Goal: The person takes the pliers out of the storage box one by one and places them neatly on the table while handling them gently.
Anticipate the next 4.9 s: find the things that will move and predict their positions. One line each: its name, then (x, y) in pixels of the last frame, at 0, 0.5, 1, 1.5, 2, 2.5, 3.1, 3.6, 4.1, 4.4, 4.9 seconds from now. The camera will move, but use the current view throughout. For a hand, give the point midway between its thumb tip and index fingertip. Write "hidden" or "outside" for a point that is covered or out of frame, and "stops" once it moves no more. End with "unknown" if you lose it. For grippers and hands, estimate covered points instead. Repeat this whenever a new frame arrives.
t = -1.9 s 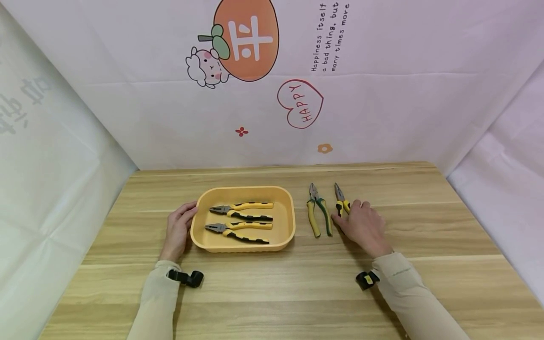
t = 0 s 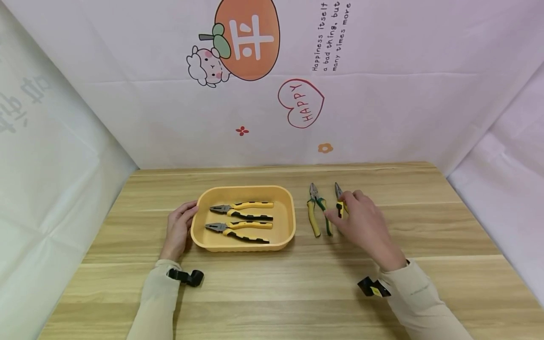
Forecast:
right hand: (338, 207) (323, 211) (304, 214) (279, 223) (265, 224) (256, 221) (248, 222) (247, 223) (244, 229) stops

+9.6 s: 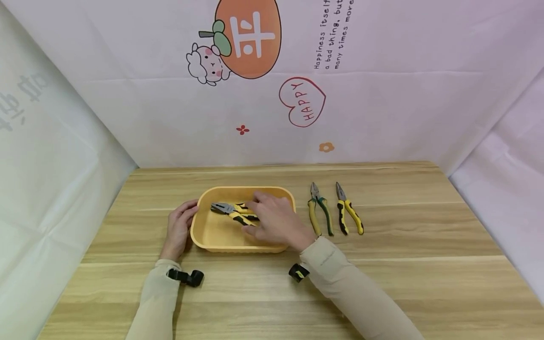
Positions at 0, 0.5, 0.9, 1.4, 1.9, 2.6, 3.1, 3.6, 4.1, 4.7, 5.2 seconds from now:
large yellow and black pliers: (241, 216) (244, 215) (248, 215) (260, 210) (278, 205) (296, 201) (313, 199) (332, 197) (349, 196) (368, 196) (374, 198)
right hand: (249, 218) (253, 218) (258, 218) (269, 217) (285, 211) (303, 207) (320, 203) (340, 201) (357, 203) (373, 201) (380, 202)

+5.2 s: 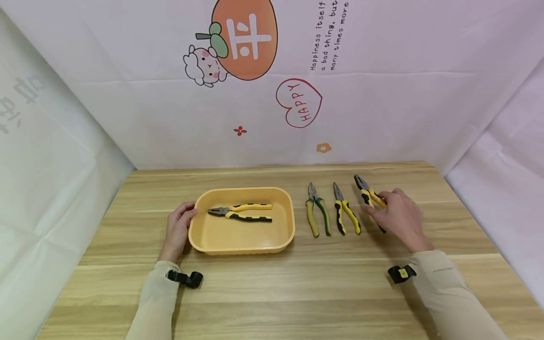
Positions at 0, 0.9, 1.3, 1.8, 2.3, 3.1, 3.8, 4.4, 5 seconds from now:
right hand: (376, 201) (376, 209) (375, 209) (375, 210) (375, 212) (376, 213) (375, 214) (375, 212) (376, 202)

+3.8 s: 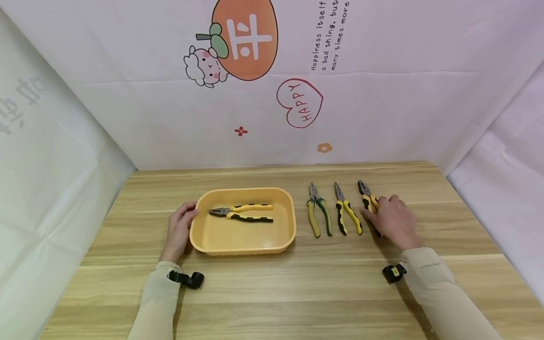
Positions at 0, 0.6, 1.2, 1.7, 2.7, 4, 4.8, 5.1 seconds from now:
right hand: (376, 214) (377, 213) (378, 202) (370, 201) (345, 205) (296, 211) (263, 214) (256, 214)

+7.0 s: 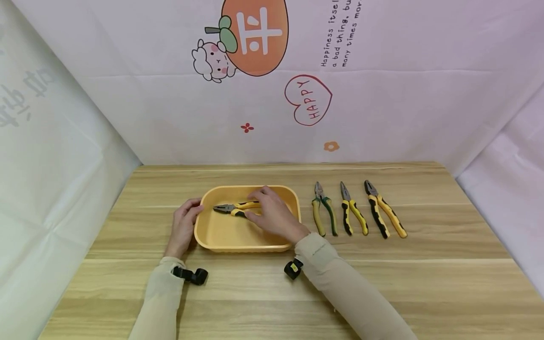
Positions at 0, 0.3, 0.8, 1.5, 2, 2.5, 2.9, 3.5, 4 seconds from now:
right hand: (251, 206) (251, 207) (251, 210) (253, 210) (255, 213) (252, 215) stops

